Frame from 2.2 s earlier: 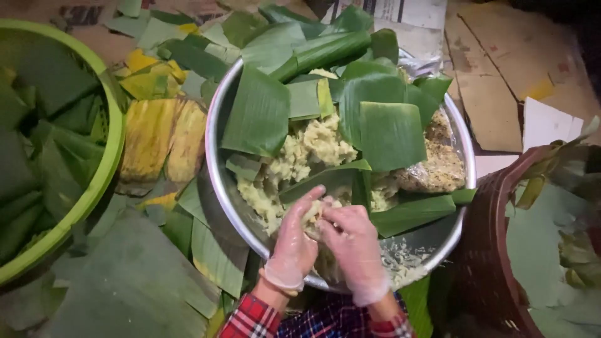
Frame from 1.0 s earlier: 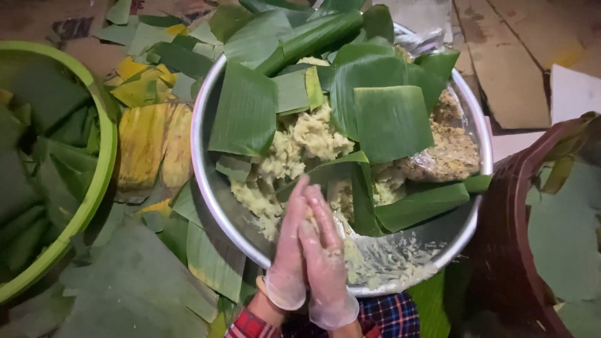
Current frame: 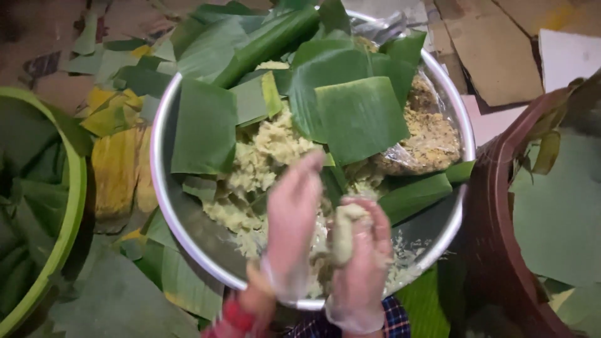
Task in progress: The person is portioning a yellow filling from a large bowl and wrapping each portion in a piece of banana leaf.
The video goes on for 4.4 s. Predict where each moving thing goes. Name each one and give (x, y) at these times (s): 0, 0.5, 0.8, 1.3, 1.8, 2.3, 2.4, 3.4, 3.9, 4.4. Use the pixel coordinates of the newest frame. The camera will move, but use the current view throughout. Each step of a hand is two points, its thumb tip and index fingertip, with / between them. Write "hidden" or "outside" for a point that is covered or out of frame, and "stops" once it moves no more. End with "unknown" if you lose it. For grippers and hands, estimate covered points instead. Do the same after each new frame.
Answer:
pale yellow dough portion: (345, 233) (386, 227) (312, 243) (216, 236) (230, 255) (246, 259) (252, 245) (252, 243) (245, 226) hidden
square banana leaf piece: (362, 119) (386, 122) (302, 192) (240, 221) (258, 216) (268, 212) (269, 217) (266, 216) (266, 218) (247, 223)
left hand: (315, 179)/(317, 153) (372, 112)/(370, 105) (291, 223)/(306, 205) (196, 238)/(227, 214) (213, 216)/(251, 229) (227, 211)/(269, 229) (233, 203)/(265, 211) (227, 223)/(256, 214) (229, 218)/(255, 194) (256, 231)/(261, 212)
right hand: (355, 217)/(354, 202) (396, 215)/(405, 191) (311, 241)/(301, 235) (210, 281)/(219, 236) (220, 271)/(213, 265) (253, 278)/(243, 229) (247, 245)/(238, 222) (285, 237)/(319, 195) (248, 255)/(258, 228) (248, 264)/(247, 231)

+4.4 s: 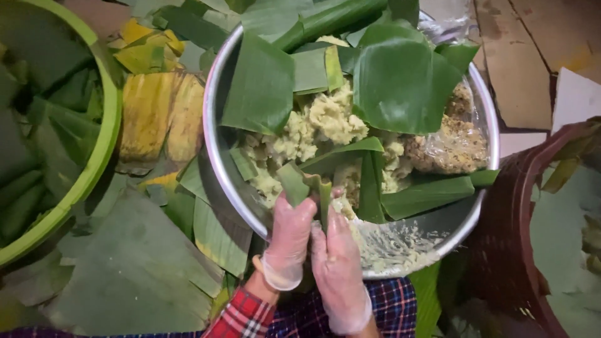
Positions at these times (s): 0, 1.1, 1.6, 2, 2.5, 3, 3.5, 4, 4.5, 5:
square banana leaf piece: (306, 192) (293, 204) (295, 233) hidden hidden hidden hidden hidden hidden hidden
pale yellow dough portion: hidden hidden hidden hidden hidden hidden hidden (323, 229) (320, 209) (341, 225)
left hand: (320, 200)/(325, 184) (298, 182)/(308, 171) (281, 181)/(292, 210) outside (321, 314)/(308, 299) (325, 279)/(330, 282) (319, 199)/(317, 175) (295, 171)/(300, 162) (318, 186)/(331, 166) (346, 197)/(358, 179)
right hand: (315, 230)/(318, 198) (298, 222)/(298, 191) (284, 248)/(293, 225) (293, 308)/(337, 205) (286, 284)/(328, 228) (302, 261)/(361, 233) (313, 238)/(335, 181) (334, 258)/(331, 257) (311, 238)/(317, 196) (346, 232)/(342, 201)

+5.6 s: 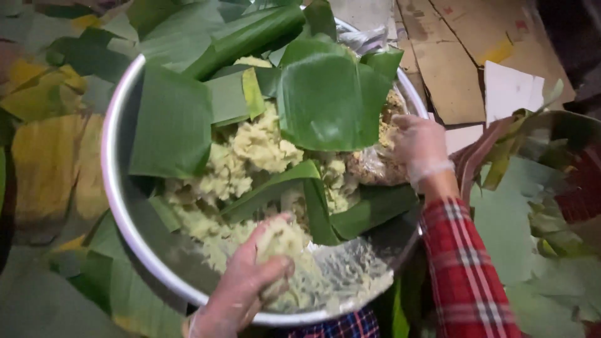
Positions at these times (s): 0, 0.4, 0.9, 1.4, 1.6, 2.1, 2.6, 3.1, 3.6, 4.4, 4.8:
pale yellow dough portion: (280, 245) (268, 241) (247, 251) (245, 250) (250, 254) (245, 254) (276, 264) (275, 256) (441, 276) (237, 286) (240, 250)
curled banana leaf piece: (374, 211) (374, 211) (374, 211) (374, 211) (374, 211) (374, 211) (374, 211) (374, 211) (410, 206) (256, 252) (247, 245)
left hand: (283, 261)/(285, 213) (273, 241)/(283, 222) (226, 223)/(257, 212) (247, 246)/(250, 199) (246, 259)/(249, 208) (243, 251)/(254, 205) (230, 245)/(237, 205) (273, 245)/(273, 196) (415, 223)/(409, 205) (205, 274)/(244, 230) (212, 234)/(229, 209)
right hand: (402, 141)/(393, 121) (395, 135)/(390, 135) (264, 266)/(257, 234) (251, 275)/(278, 215) (262, 275)/(301, 210) (262, 278)/(302, 210) (273, 268)/(285, 221) (300, 266)/(300, 220) (464, 281)/(453, 249) (242, 305)/(247, 262) (249, 289)/(237, 263)

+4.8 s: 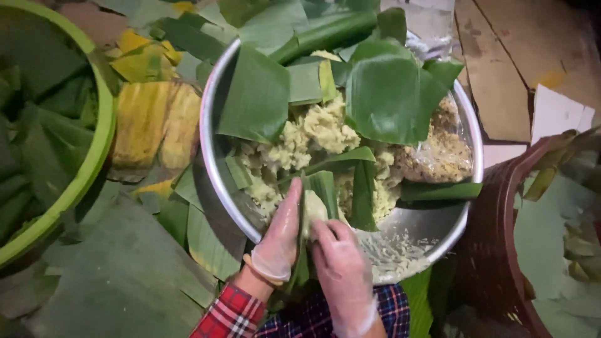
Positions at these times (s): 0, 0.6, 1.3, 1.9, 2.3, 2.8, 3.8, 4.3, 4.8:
pale yellow dough portion: (314, 212) (311, 211) (317, 231) (338, 240) (340, 249) (336, 248) (328, 233) (271, 319) (247, 330)
curled banana leaf piece: (316, 211) (318, 215) (326, 220) (326, 245) (325, 252) (326, 252) (340, 234) (284, 320) (266, 325)
left hand: (296, 194)/(302, 181) (286, 183)/(309, 185) (326, 204)/(331, 195) (316, 200)/(337, 236) (337, 204)/(356, 211) (338, 204)/(348, 215) (338, 213)/(333, 193) (286, 306)/(276, 257) outside/(246, 297)
right hand: (319, 245)/(313, 220) (370, 268)/(366, 237) (329, 238)/(339, 209) (345, 248)/(340, 203) (355, 235)/(354, 221) (365, 231)/(364, 222) (353, 252)/(358, 226) (399, 324)/(384, 308) outside/(273, 321)

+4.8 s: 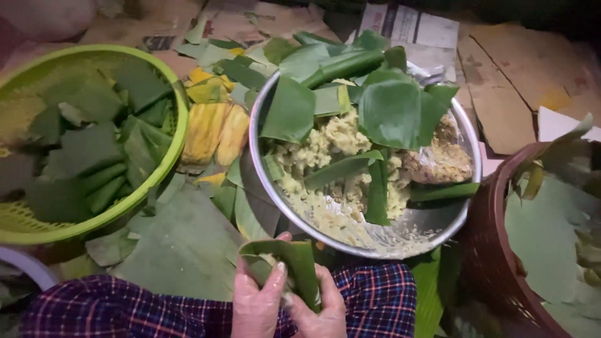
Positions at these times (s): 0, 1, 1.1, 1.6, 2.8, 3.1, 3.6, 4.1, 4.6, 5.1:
curled banana leaf piece: (289, 266) (264, 267) (262, 269) (198, 230) hidden hidden hidden hidden hidden hidden
pale yellow dough portion: hidden hidden hidden hidden (332, 196) (345, 193) (331, 207) (334, 195) (329, 185) (325, 192)
left hand: (286, 274)/(275, 244) (261, 243)/(273, 259) (260, 248)/(273, 258) (170, 201)/(178, 212) (335, 178)/(348, 176) (349, 189)/(363, 172) (332, 191)/(344, 194) (345, 191)/(349, 181) (317, 173)/(335, 171) (316, 172)/(324, 164)
right hand: (286, 296)/(294, 265) (268, 295)/(274, 265) (269, 292)/(269, 269) (248, 246)/(246, 221) (331, 196)/(328, 191) (354, 198)/(349, 188) (436, 150)/(431, 143) (437, 144)/(436, 148) (335, 207)/(322, 186) (338, 240)/(335, 232)

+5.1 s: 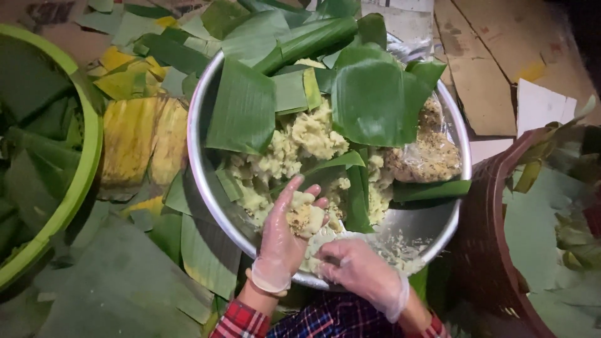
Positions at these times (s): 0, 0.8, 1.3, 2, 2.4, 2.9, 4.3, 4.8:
pale yellow dough portion: (304, 216) (316, 221) (305, 219) (309, 218) (309, 222) (376, 242) (282, 192) (302, 209)
long banana leaf piece: (319, 171) (319, 171) (319, 171) (319, 171) (319, 171) (319, 171) (289, 199) (306, 217)
left hand: (290, 192)/(300, 176) (303, 205)/(315, 192) (307, 213)/(305, 182) (305, 202)/(305, 187) (312, 208)/(312, 186) (371, 209)/(382, 197) (257, 163)/(274, 165) (282, 175)/(308, 200)
right hand: (323, 274)/(319, 263) (311, 237)/(331, 182) (310, 235)/(332, 185) (305, 239)/(304, 221) (309, 252)/(308, 238) (381, 234)/(375, 204) (323, 179)/(311, 170) (349, 216)/(342, 169)

